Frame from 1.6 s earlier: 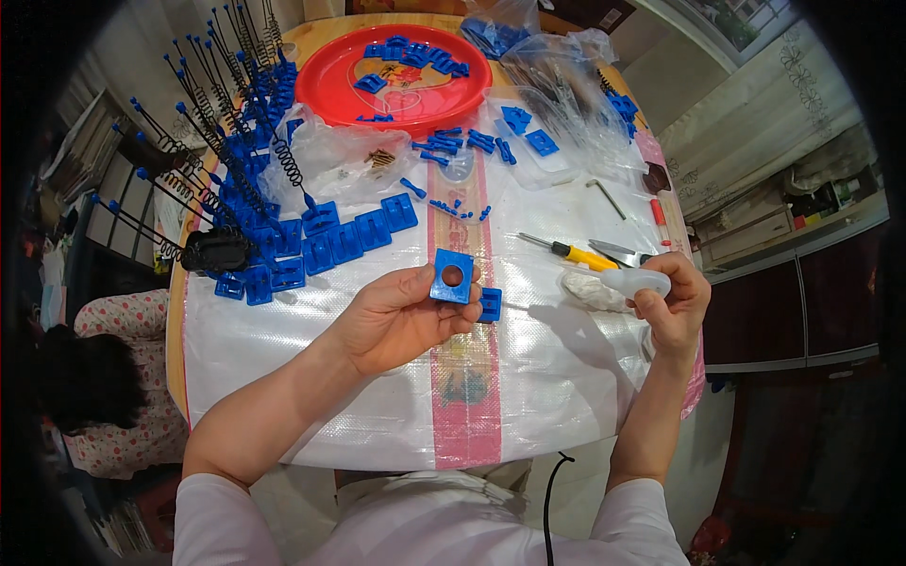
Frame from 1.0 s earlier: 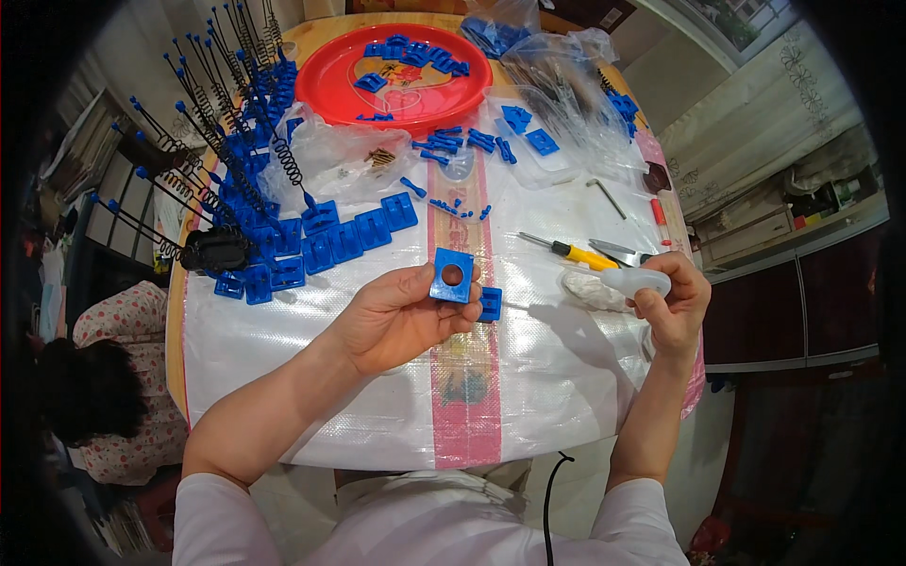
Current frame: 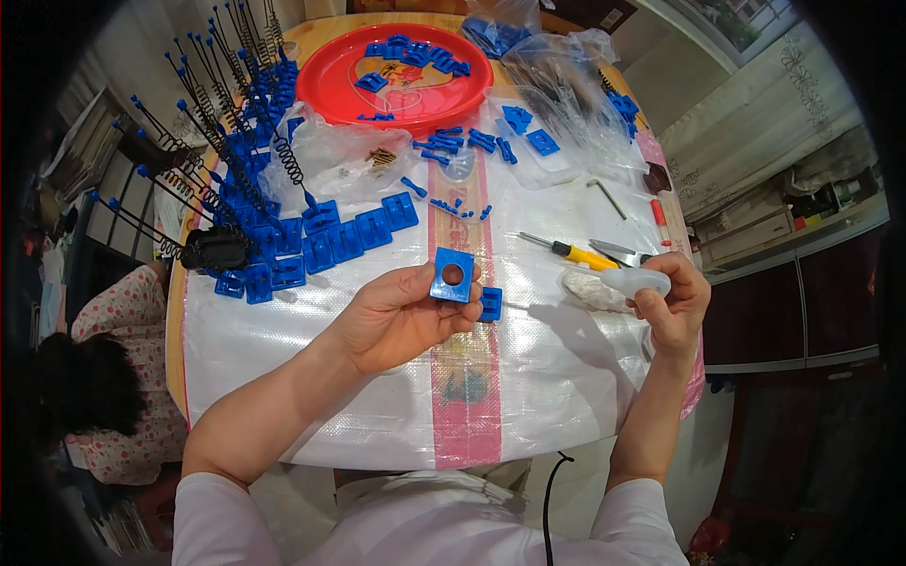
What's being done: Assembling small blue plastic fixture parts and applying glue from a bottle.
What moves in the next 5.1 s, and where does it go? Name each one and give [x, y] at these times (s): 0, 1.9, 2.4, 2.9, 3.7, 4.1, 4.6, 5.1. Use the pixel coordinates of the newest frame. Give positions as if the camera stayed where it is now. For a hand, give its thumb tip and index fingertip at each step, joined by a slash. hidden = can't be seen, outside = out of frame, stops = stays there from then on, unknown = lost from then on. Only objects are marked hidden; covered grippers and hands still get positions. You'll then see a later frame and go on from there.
translucent glue bottle with thin nozzle: [636, 282] [622, 286] [622, 286] [622, 287] [632, 300] [623, 302] stops
right hand: [635, 293]/[643, 275] [619, 297]/[627, 276] [619, 298]/[626, 276] [621, 297]/[627, 276] [631, 310]/[637, 287] [620, 316]/[626, 292] stops

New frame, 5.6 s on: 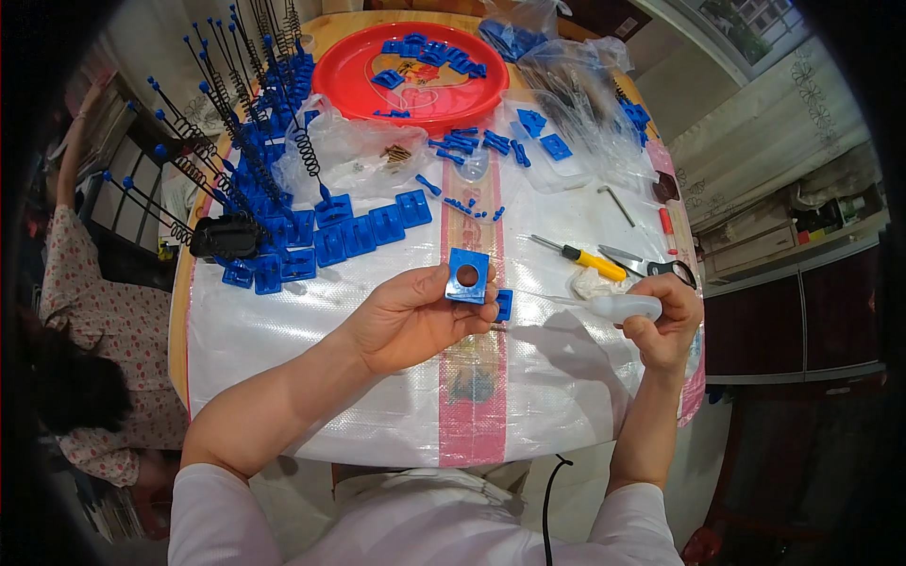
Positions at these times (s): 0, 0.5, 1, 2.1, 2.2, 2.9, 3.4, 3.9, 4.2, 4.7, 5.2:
translucent glue bottle with thin nozzle: [627, 307] [632, 307] [661, 304] [647, 307] [648, 307] [679, 266] [662, 225] [664, 205] [628, 206] [610, 205] [614, 204]
left hand: [436, 261]/[486, 272] [435, 262]/[486, 273] [431, 259]/[475, 262] [433, 258]/[466, 268] stops
right hand: [624, 320]/[631, 299] [630, 321]/[635, 297] [663, 312]/[664, 294] [647, 320]/[651, 299] [647, 320]/[652, 299] [685, 279]/[678, 256] [670, 232]/[653, 217] [663, 211]/[657, 206] [622, 202]/[624, 201] [605, 208]/[615, 208] [644, 224]/[655, 214]

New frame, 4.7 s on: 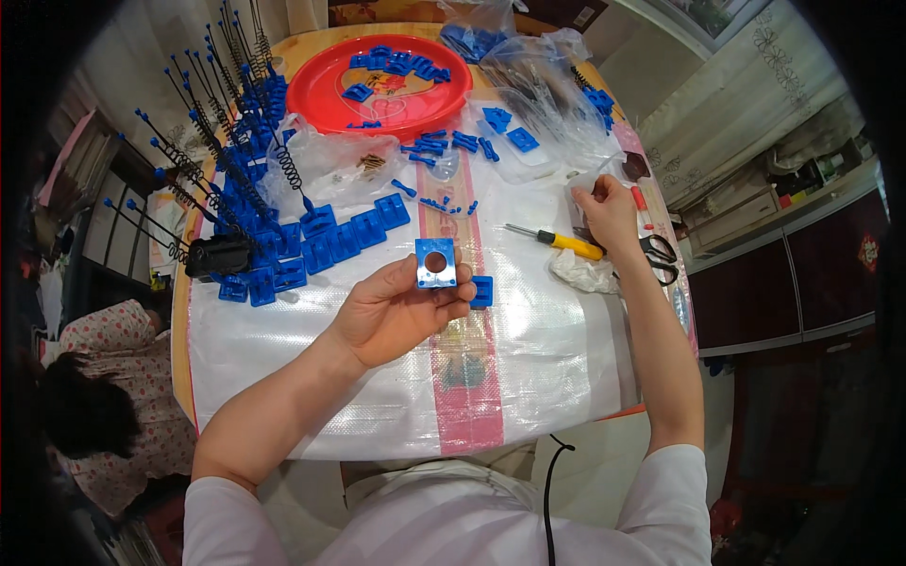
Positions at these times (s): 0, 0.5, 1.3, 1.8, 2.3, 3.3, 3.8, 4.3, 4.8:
blue plastic plate with round hole: [436, 262] [436, 263] [474, 284] [488, 305] [495, 309] [502, 301] [502, 300] [507, 286] [527, 227]
left hand: [409, 253]/[447, 255] [410, 253]/[445, 258] [431, 260]/[486, 272] [447, 288]/[496, 304] [454, 291]/[508, 307] [457, 295]/[507, 296] [454, 298]/[506, 296] [433, 298]/[487, 318] [451, 326]/[452, 262]
right hand: [577, 192]/[588, 191] [614, 201]/[625, 190] [525, 273]/[454, 258] [531, 296]/[448, 271] [533, 301]/[448, 271] [541, 302]/[462, 278] [534, 293]/[460, 272] [541, 285]/[481, 268] [561, 224]/[513, 222]

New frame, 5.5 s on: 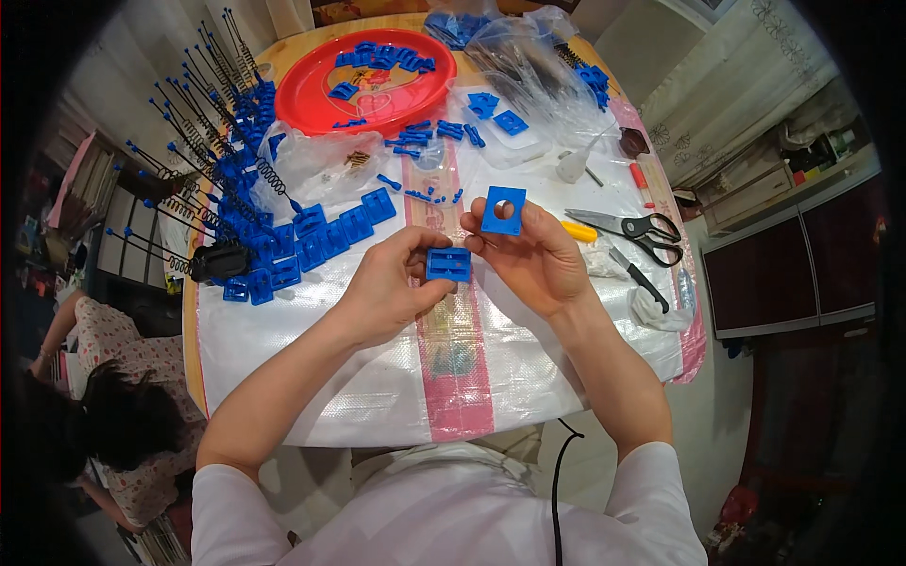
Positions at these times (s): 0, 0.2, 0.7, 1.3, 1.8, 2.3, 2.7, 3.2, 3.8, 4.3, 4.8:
blue plastic plate with round hole: [504, 211] [502, 212] [496, 217] [496, 220] [478, 239] [470, 246] [450, 262] stops
blue slotted plastic base block: [449, 265] [444, 260] [435, 255] [437, 261] [437, 276] [427, 275] [421, 271] [419, 264] [419, 256] [415, 255] [412, 253]
left hand: [450, 284]/[447, 248] [450, 286]/[448, 244] [445, 286]/[447, 238] [451, 287]/[453, 237] [459, 291]/[457, 244] [453, 293]/[453, 248] [450, 289]/[452, 243] [423, 258]/[448, 239] [423, 255]/[442, 234] [418, 251]/[441, 234] [416, 250]/[440, 230]
right hand: [535, 205]/[492, 200] [533, 209]/[492, 200] [518, 216]/[488, 208] [516, 220]/[490, 215] [490, 245]/[479, 235] [477, 272]/[478, 256] [464, 281]/[467, 264] [467, 270]/[467, 253] [471, 278]/[473, 260] stops

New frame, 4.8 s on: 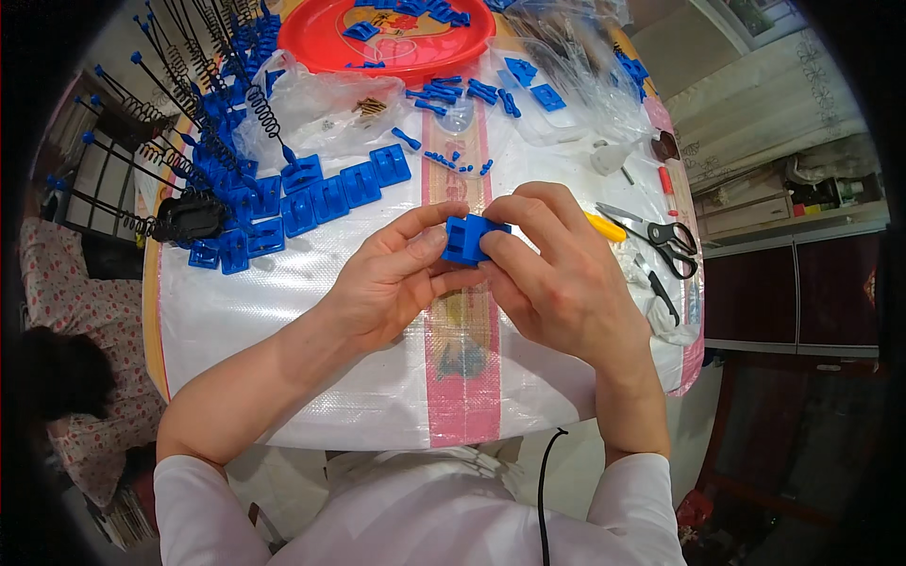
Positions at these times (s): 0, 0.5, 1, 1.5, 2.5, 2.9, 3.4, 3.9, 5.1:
blue plastic plate with round hole: [483, 239] [477, 243] [477, 236] [532, 200] [485, 240] [481, 242] stops
right hand: [506, 276]/[508, 249] [503, 275]/[501, 250] [502, 270]/[505, 247] [544, 228]/[548, 210] [504, 270]/[510, 251] [500, 272]/[504, 251] stops

